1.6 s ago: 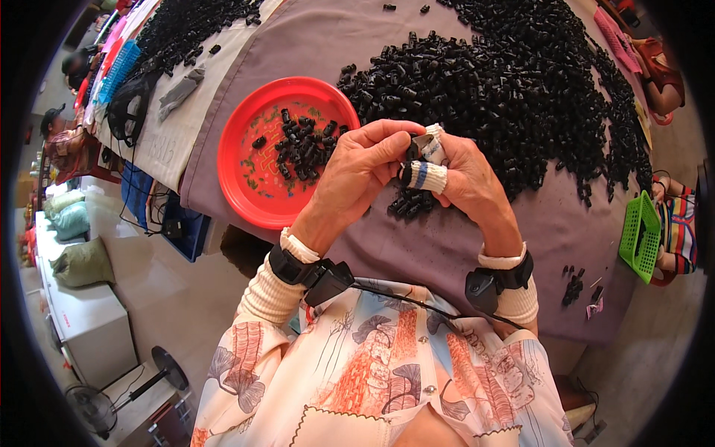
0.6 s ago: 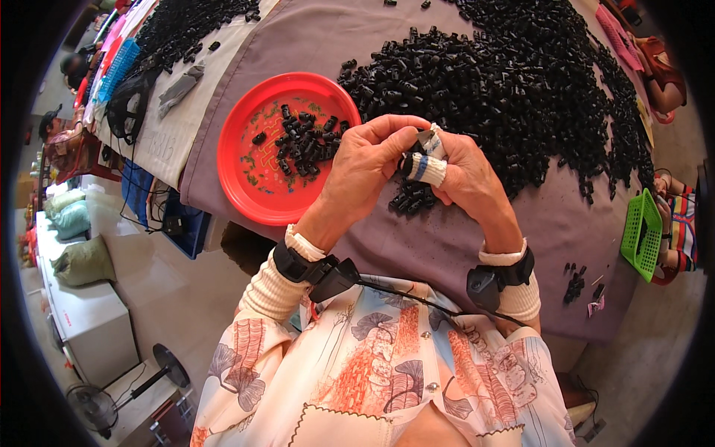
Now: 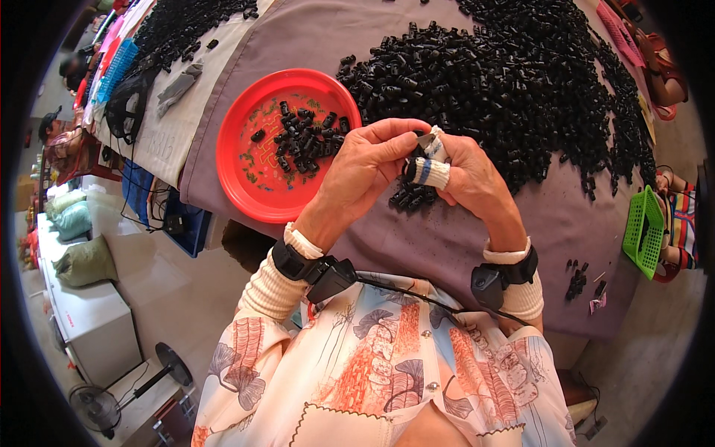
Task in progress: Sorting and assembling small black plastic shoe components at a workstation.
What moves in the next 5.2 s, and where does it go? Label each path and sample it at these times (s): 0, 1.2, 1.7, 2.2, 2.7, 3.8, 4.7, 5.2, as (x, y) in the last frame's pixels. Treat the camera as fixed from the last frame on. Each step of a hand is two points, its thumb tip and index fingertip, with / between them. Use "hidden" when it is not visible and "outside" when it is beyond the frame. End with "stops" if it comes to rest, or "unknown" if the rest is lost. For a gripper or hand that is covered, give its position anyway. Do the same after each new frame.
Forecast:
small black plastic component: (418, 149) (417, 138) (416, 138) (415, 140) (414, 139) (414, 133) (411, 135) (413, 142)
left hand: (408, 131)/(424, 125) (409, 130)/(421, 120) (402, 127)/(420, 119) (403, 127)/(420, 120) (406, 131)/(421, 122) (408, 126)/(419, 117) (395, 123)/(416, 114) (405, 128)/(416, 119)
right hand: (413, 168)/(426, 172) (409, 162)/(425, 173) (413, 158)/(421, 166) (411, 164)/(424, 169) (405, 164)/(420, 172) (400, 161)/(416, 168) (412, 158)/(423, 157) (415, 157)/(425, 149)

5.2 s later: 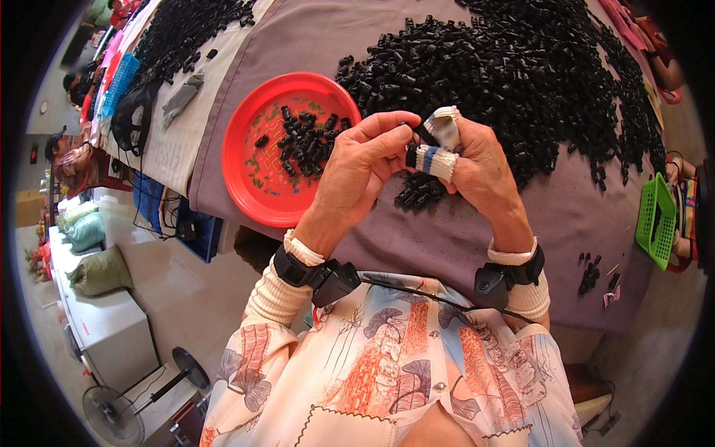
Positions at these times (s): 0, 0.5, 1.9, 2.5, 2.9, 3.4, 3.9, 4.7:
small metal trimming blade: (430, 136) (434, 133) (435, 147) (435, 146) (443, 123) (433, 113) (407, 155) hidden
small black plastic component: hidden hidden hidden hidden (414, 83) (400, 98) (365, 44) (364, 23)
left hand: (402, 127)/(414, 117) (387, 127)/(400, 108) (391, 175)/(394, 163) (393, 179)/(401, 161) (404, 86)/(418, 68) (384, 105)/(401, 76) (352, 50)/(362, 33) (361, 27)/(359, 14)
right hand: (415, 155)/(425, 146) (420, 154)/(428, 139) (442, 171)/(430, 160) (435, 170)/(429, 162) (435, 141)/(438, 143) (421, 140)/(419, 132) (402, 177)/(404, 168) (354, 237)/(360, 184)

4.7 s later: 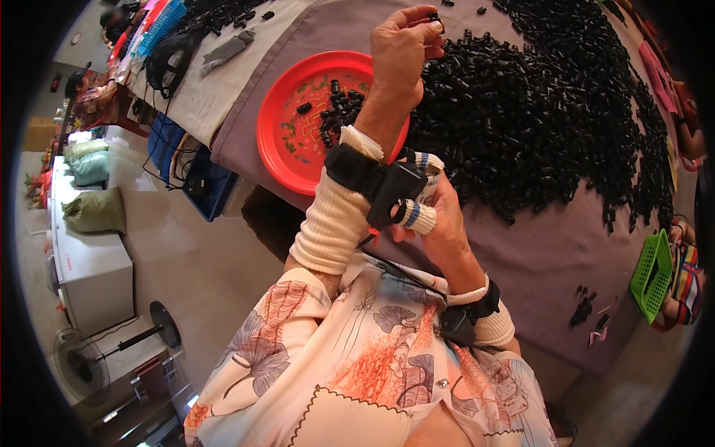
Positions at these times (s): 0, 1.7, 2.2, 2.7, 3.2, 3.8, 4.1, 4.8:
small metal trimming blade: hidden (422, 199) (469, 161) (484, 135) (486, 132) (488, 127) (486, 130) (498, 127)
small black plastic component: (436, 22) (448, 74) (458, 125) (465, 135) (461, 131) (468, 134) (473, 134) (485, 131)
left hand: (433, 25)/(432, 13) (445, 76)/(449, 61) (453, 133)/(463, 117) (454, 132)/(470, 119) (449, 123)/(468, 111) (458, 125)/(474, 116) (462, 122)/(470, 117) (471, 121)/(483, 115)
right hand: (388, 215)/(400, 168) (392, 222)/(398, 192) (464, 172)/(457, 167) (482, 145)/(478, 143) (467, 150)/(477, 150) (463, 152)/(477, 143) (468, 153)/(477, 142) (485, 143)/(482, 137)

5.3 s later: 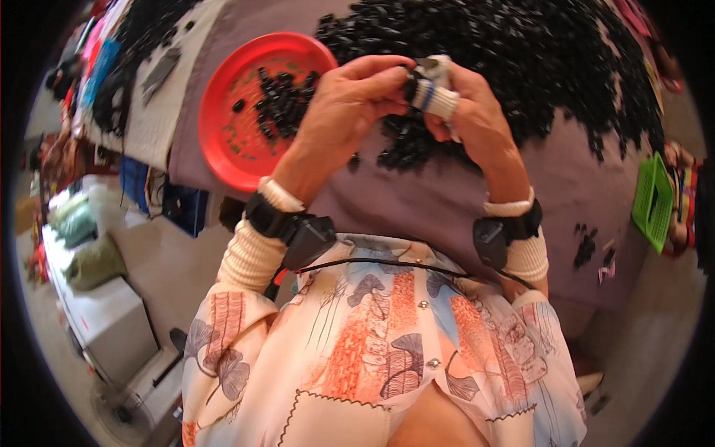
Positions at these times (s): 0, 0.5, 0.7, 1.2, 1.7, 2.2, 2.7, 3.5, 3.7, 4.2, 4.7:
small metal trimming blade: (426, 66) (436, 72) (438, 82) (424, 85) (421, 89) (418, 96) (422, 87) stops
small black plastic component: (411, 83) (409, 85) (409, 88) (405, 92) (407, 96) stops
left hand: (396, 67)/(409, 62) (390, 75)/(410, 67) (393, 78)/(414, 69) (387, 81)/(409, 70) (394, 81)/(414, 73) stops
right hand: (426, 91)/(421, 89) (423, 90)/(429, 97) (426, 104)/(432, 103) (407, 118)/(424, 111) (404, 124)/(417, 112) (404, 124)/(419, 119) (401, 124)/(418, 109) stops

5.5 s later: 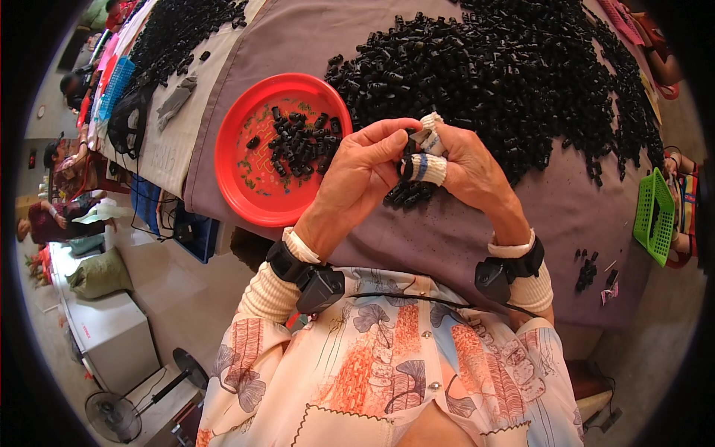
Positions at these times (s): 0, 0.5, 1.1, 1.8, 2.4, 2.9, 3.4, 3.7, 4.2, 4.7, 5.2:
small metal trimming blade: (420, 136) (417, 143) (420, 129) (405, 131) (408, 134) (410, 138) (411, 139) (411, 139) (413, 136) (415, 136) (454, 142)
small black plastic component: (409, 145) (408, 149) (403, 141) (388, 141) (398, 143) (402, 146) (404, 148) (406, 148) (404, 145) (300, 126) hidden
left hand: (396, 128)/(415, 121) (397, 131)/(416, 127) (394, 137)/(408, 125) (372, 125)/(394, 120) (381, 130)/(400, 122) (385, 131)/(402, 125) (388, 135)/(405, 128) (394, 135)/(408, 127) (394, 129)/(405, 120) (300, 129)/(298, 117) (400, 173)/(395, 155)
right hand: (404, 166)/(419, 152) (402, 168)/(413, 157) (399, 164)/(410, 151) (389, 168)/(405, 151) (394, 168)/(405, 151) (395, 171)/(408, 157) (394, 171)/(413, 164) (397, 170)/(409, 164) (396, 167)/(413, 168) (411, 157)/(415, 159) (448, 164)/(450, 162)

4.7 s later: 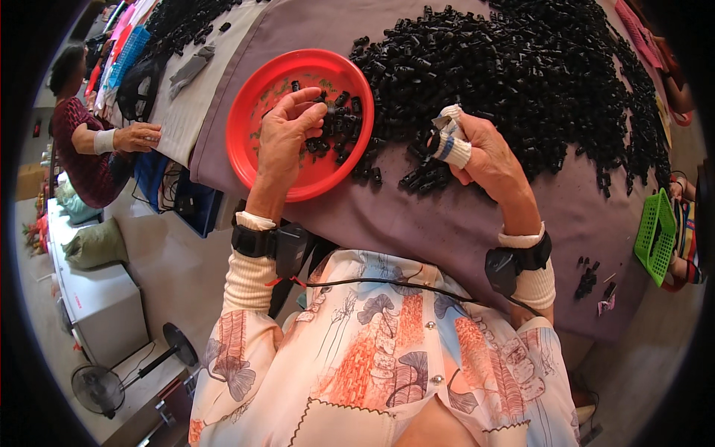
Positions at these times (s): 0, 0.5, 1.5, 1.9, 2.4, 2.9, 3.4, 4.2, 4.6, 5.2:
small metal trimming blade: (440, 123) (475, 134) (493, 129) (492, 130) (489, 130) (491, 129) (496, 128) (477, 115) (441, 102) (437, 107)
small black plastic component: hidden hidden hidden hidden hidden hidden hidden (419, 96) (418, 106) (422, 113)
left hand: (322, 105)/(321, 93) (419, 159)/(415, 141) (452, 114)/(444, 69) (442, 150)/(447, 112) (435, 176)/(447, 147) (419, 170)/(424, 141) (412, 108)/(399, 101) (414, 90)/(419, 86) (399, 91)/(423, 88) (408, 101)/(429, 95)
right hand: (434, 142)/(438, 145) (468, 155)/(469, 153) (487, 145)/(485, 145) (488, 145)/(483, 143) (482, 146)/(481, 145) (481, 144)/(485, 147) (485, 143)/(488, 142) (466, 136)/(463, 126) (421, 132)/(438, 121) (422, 135)/(437, 129)

